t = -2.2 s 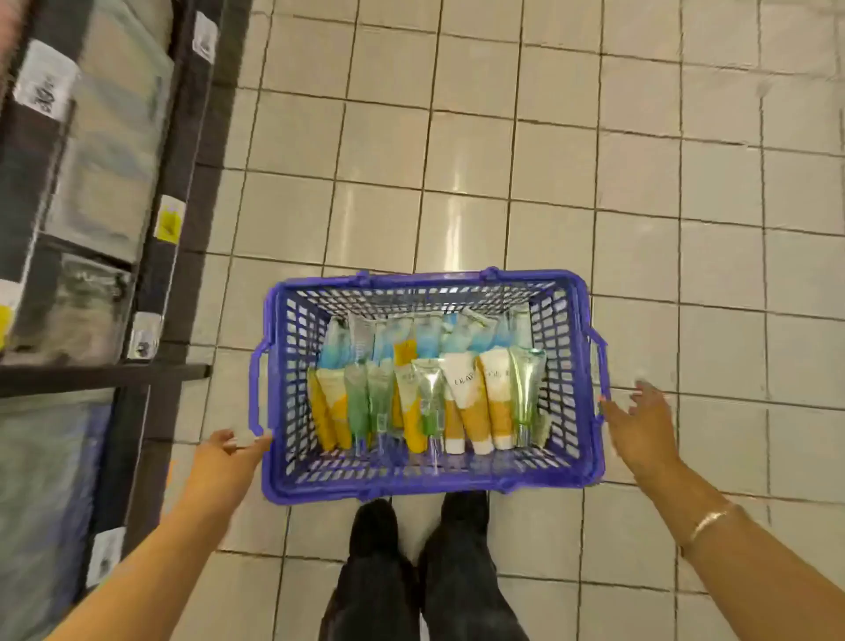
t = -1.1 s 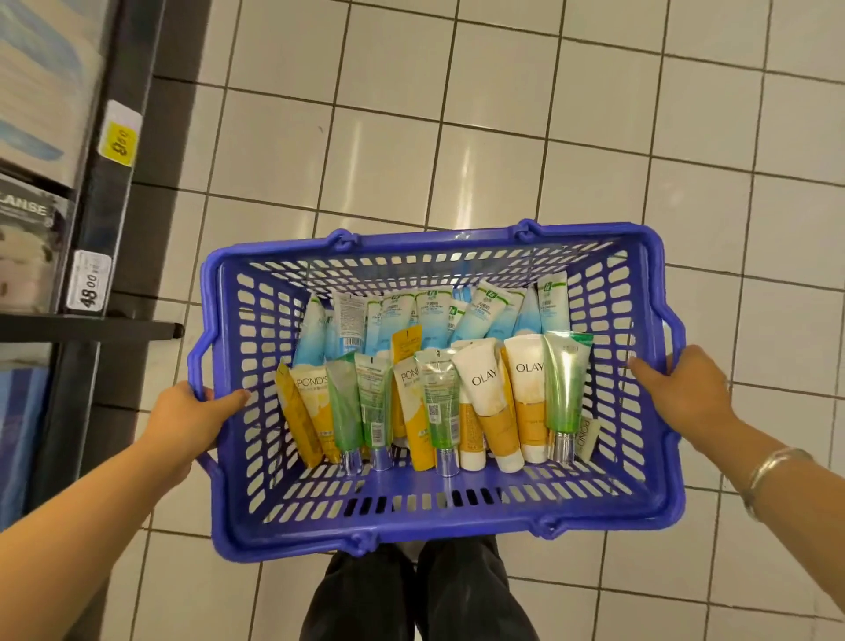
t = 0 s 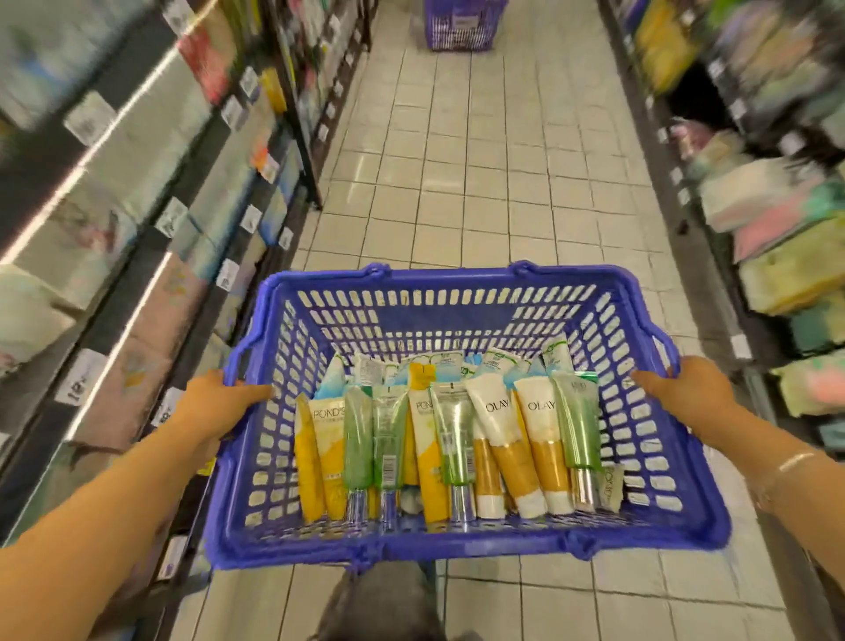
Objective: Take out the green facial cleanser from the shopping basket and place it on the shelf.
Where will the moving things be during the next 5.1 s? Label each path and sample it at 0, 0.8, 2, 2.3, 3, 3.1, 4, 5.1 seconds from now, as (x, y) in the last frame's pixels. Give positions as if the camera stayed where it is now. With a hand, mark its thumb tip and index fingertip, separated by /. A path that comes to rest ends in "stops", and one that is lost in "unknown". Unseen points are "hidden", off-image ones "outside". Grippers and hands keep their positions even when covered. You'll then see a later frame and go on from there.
blue shopping basket: (459, 412) (478, 110) outside outside (451, 16) (450, 25) (448, 38) (448, 28)
green cleanser tube with silver cap: (358, 447) (358, 447) (358, 447) (358, 447) (358, 447) (358, 447) (358, 447) (421, 68)
green cleanser tube with silver cap: (578, 432) (578, 432) (578, 432) (578, 432) (578, 432) (578, 432) (578, 432) (479, 65)
left hand: (275, 386)/(252, 396) (367, 88)/(352, 85) outside outside (405, 19)/(400, 15) (406, 28)/(400, 24) (407, 34)/(397, 38) (427, 68)/(416, 73)
right hand: (632, 377)/(667, 393) (580, 109)/(597, 109) outside outside (494, 20)/(500, 15) (492, 29)/(498, 24) (491, 42)/(499, 45) (474, 66)/(482, 70)

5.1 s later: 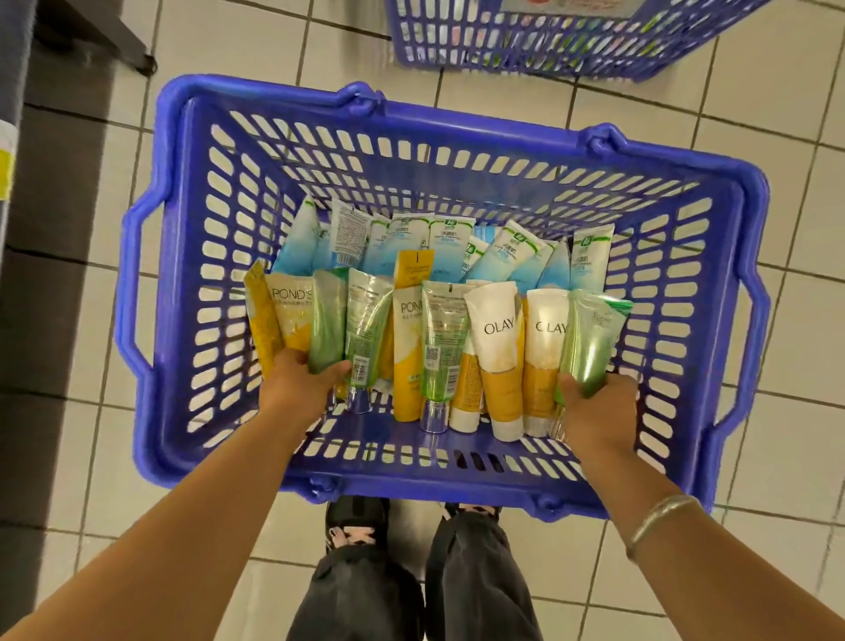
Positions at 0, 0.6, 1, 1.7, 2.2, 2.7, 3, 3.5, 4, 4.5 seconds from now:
green cleanser tube with silver cap: (327, 328) (235, 290) hidden hidden hidden hidden hidden hidden hidden hidden
green cleanser tube with silver cap: (589, 350) (573, 286) hidden hidden hidden hidden hidden hidden hidden hidden
left hand: (345, 358)/(304, 356) (268, 324)/(279, 316) unknown
right hand: (563, 372)/(592, 380) (528, 298)/(531, 298) unknown

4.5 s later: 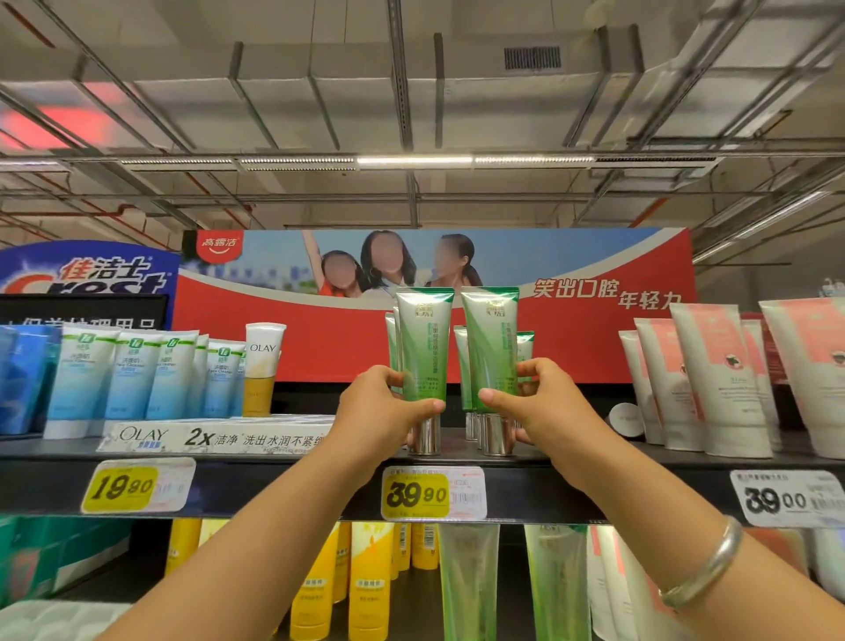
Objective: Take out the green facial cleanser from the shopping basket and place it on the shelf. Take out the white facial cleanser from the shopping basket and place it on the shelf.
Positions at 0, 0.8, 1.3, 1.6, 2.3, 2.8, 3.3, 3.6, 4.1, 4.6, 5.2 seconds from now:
left hand: (445, 402)/(413, 378) (434, 432)/(430, 423) outside unknown
right hand: (475, 386)/(502, 364) (544, 431)/(537, 434) unknown

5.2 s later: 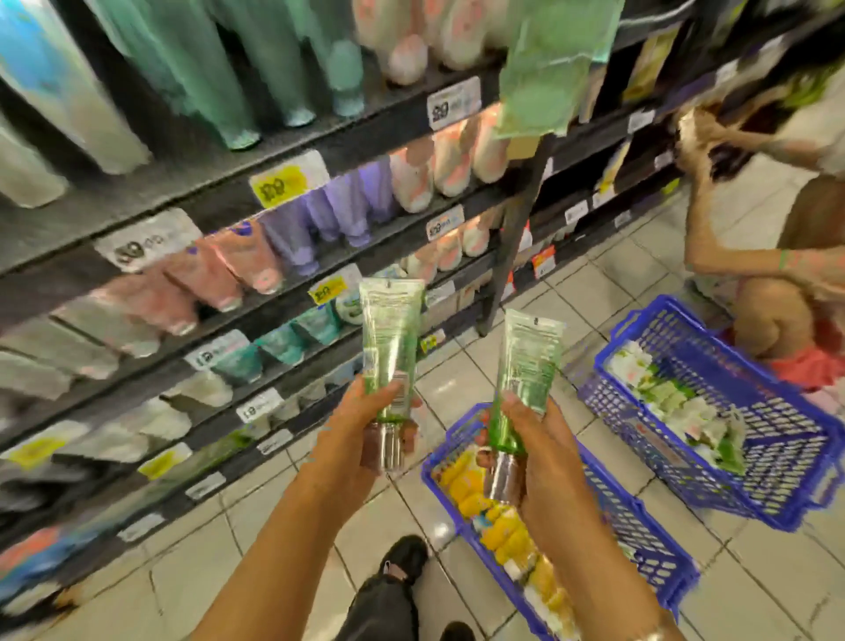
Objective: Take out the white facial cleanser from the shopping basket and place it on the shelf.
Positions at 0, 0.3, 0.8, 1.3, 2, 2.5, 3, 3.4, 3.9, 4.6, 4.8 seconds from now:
green cleanser tube with silver cap: (389, 363) (49, 412) hidden hidden hidden hidden hidden hidden hidden hidden hidden
green cleanser tube with silver cap: (520, 397) (339, 357) hidden hidden hidden hidden hidden hidden hidden hidden hidden
left hand: (410, 395)/(406, 373) (27, 421)/(150, 395) unknown
right hand: (502, 407)/(493, 395) (329, 364)/(315, 346) unknown

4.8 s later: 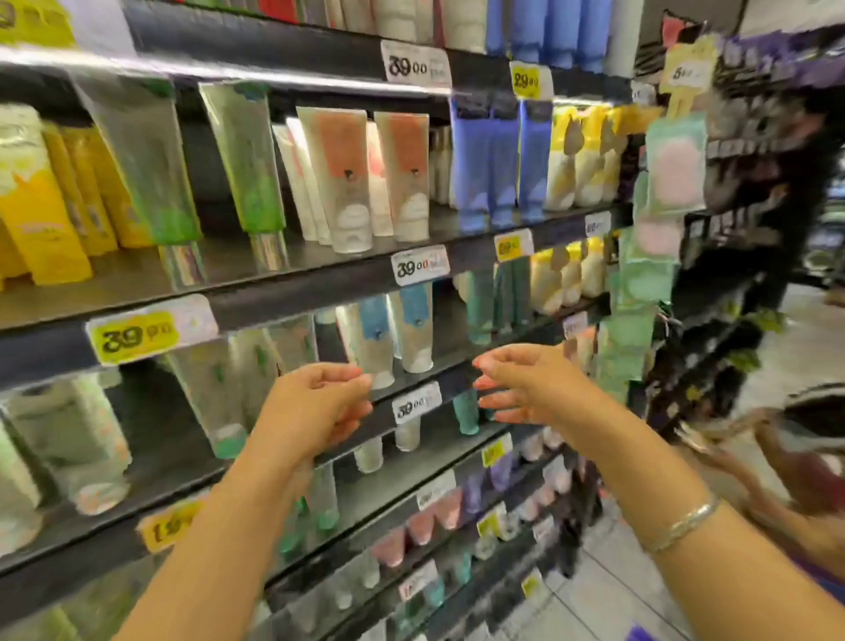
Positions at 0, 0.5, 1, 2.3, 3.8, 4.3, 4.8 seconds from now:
white and gold Olay tube: hidden hidden outside outside (709, 604) (649, 465) (603, 567)
white and gold Olay tube: hidden hidden hidden outside outside (725, 483) (619, 461)
left hand: (370, 377)/(367, 374) (566, 571)/(569, 564) outside outside (711, 633)/(701, 629) (643, 493)/(628, 490) (521, 561)/(496, 545)
right hand: (475, 361)/(475, 368) (707, 633)/(701, 632) outside outside outside (718, 491)/(699, 495) (616, 481)/(576, 470)

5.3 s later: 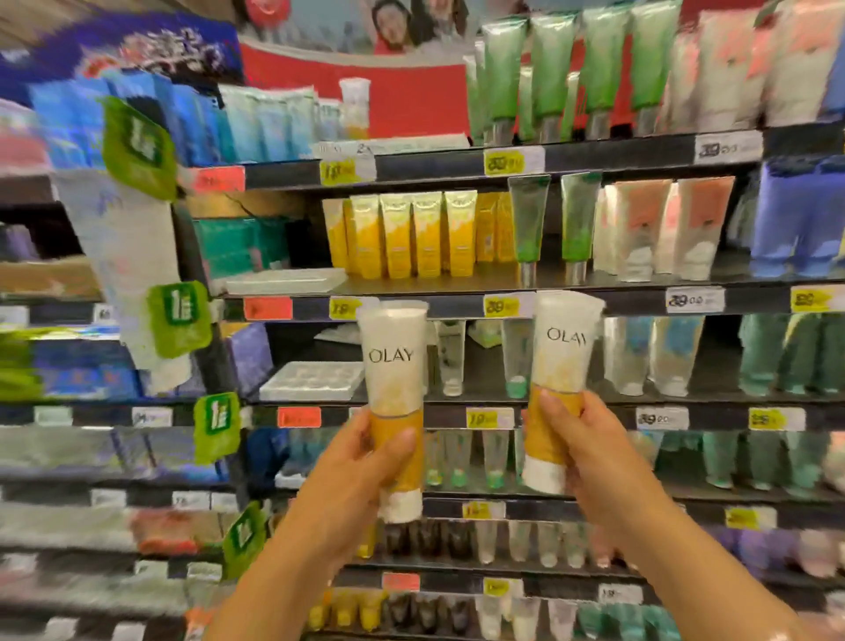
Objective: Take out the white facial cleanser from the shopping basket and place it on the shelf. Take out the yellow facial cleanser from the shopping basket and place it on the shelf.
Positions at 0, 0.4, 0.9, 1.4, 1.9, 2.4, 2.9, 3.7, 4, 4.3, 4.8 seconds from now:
white and gold Olay tube: (396, 407) (267, 257) (299, 90) (316, 63) (327, 90) (327, 98) (316, 96) hidden hidden hidden hidden
white and gold Olay tube: (557, 390) (420, 255) (409, 85) (379, 46) (362, 77) (362, 92) (360, 93) hidden hidden hidden hidden
left hand: (411, 445)/(414, 410) (275, 290)/(291, 264) (309, 111)/(316, 106) (331, 79)/(324, 72) (340, 101)/(334, 100) (343, 113)/(337, 114) (319, 92)/(305, 75) (483, 429)/(484, 432) (622, 592)/(629, 602) outside outside
right hand: (546, 400)/(532, 386) (409, 268)/(405, 257) (396, 89)/(392, 87) (366, 52)/(372, 43) (348, 81)/(354, 72) (347, 110)/(356, 102) (369, 91)/(382, 89) (556, 465)/(550, 470) outside outside outside

